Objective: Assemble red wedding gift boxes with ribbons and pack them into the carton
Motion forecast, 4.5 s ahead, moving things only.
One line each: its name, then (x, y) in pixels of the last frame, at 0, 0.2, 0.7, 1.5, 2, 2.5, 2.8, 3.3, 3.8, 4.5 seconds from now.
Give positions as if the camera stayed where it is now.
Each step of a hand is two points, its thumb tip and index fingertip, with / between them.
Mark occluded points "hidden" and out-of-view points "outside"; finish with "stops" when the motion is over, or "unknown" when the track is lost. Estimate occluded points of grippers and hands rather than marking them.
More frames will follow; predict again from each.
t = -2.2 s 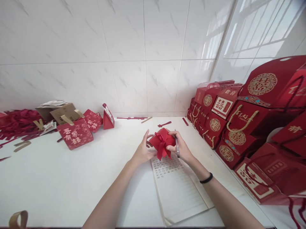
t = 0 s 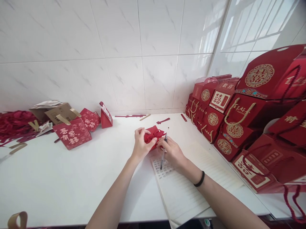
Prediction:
clear pen with black cap: (164, 151) (162, 153) (168, 161) (174, 145) (176, 147) (177, 146) (180, 147) (158, 158) (157, 164) (173, 144)
left hand: (152, 137)/(149, 135) (152, 138)/(152, 137) (152, 138)/(153, 139) (152, 139)/(153, 139) (152, 139)/(153, 139) (152, 139)/(153, 139) (150, 137)/(152, 138) (152, 138)/(153, 138) (152, 139)/(153, 139) (154, 141)/(155, 141)
right hand: (160, 145)/(157, 149) (159, 146)/(156, 151) (157, 149)/(159, 149) (163, 143)/(171, 140) (164, 145)/(172, 142) (166, 147)/(174, 143) (170, 143)/(177, 142) (155, 153)/(152, 156) (156, 158)/(155, 166) (165, 141)/(167, 137)

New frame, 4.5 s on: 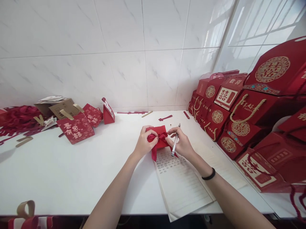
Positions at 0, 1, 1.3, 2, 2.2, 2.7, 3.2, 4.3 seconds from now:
clear pen with black cap: (175, 141) (184, 138) (186, 138) (178, 140) (179, 138) (178, 143) (182, 141) (182, 138)
right hand: (167, 138)/(170, 134) (170, 135)/(175, 133) (172, 133)/(178, 131) (175, 137)/(171, 137) (174, 136)/(174, 136) (172, 139)/(176, 139) (172, 136)/(176, 131) (174, 138)/(174, 132)

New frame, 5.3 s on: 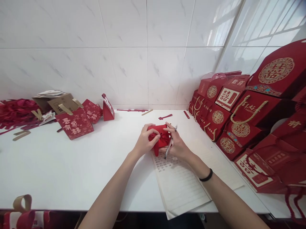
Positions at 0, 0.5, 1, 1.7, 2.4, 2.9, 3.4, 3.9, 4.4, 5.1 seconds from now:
left hand: (157, 135)/(158, 136) (151, 132)/(152, 132) (149, 134)/(154, 132) (154, 134)/(153, 135) (151, 135)/(152, 134) (149, 132)/(149, 136) (152, 136)/(152, 134) (148, 133)/(149, 131) (150, 134)/(149, 133) (153, 132)/(148, 136)
right hand: (159, 149)/(164, 129) (160, 146)/(164, 129) (160, 146)/(163, 129) (160, 146)/(163, 130) (159, 146)/(163, 129) (160, 146)/(162, 130) (160, 147)/(163, 130) (160, 147)/(162, 130) (160, 146)/(162, 130) (163, 142)/(167, 127)

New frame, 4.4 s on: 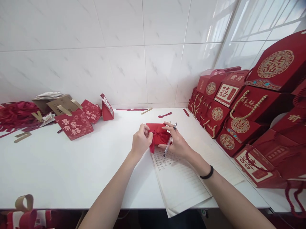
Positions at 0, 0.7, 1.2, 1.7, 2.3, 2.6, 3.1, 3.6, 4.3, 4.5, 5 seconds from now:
clear pen with black cap: (170, 140) (175, 139) (179, 136) (184, 133) (183, 135) (183, 135) (185, 132) (186, 134) (186, 134) (185, 135) (182, 132)
left hand: (149, 133)/(149, 132) (153, 131)/(148, 135) (150, 133)/(147, 136) (158, 135)/(159, 136) stops
right hand: (159, 145)/(162, 129) (163, 140)/(166, 125) (169, 131)/(171, 129) (171, 131)/(171, 128) (171, 128)/(171, 128) (169, 129)/(172, 127) (173, 125)/(174, 128) (170, 132)/(174, 131) (170, 129)/(172, 129) (170, 129)/(172, 130) (171, 126)/(175, 129)

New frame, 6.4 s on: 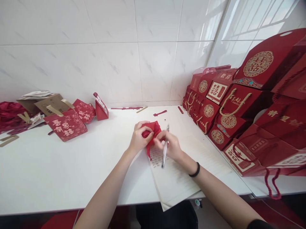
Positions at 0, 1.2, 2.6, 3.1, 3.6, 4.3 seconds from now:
clear pen with black cap: (165, 147) (173, 136) (175, 141) (176, 138) (171, 136) (172, 134)
left hand: (151, 133)/(152, 135) (155, 135)/(153, 136) (151, 134)/(152, 135) (151, 134)/(153, 136) (147, 131)/(144, 132) (143, 128)/(143, 134)
right hand: (153, 142)/(157, 144) (161, 129)/(163, 133) (162, 140)/(168, 138) (165, 139)/(170, 136) (160, 129)/(166, 134) (162, 127)/(166, 134)

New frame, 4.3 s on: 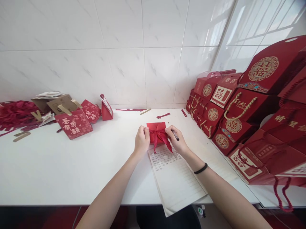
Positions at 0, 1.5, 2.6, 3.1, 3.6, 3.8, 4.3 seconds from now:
small red gift box with ribbon bow: (157, 133) outside outside hidden hidden hidden hidden
clear pen with black cap: (175, 135) hidden hidden (168, 145) (186, 143) (186, 154) (185, 161)

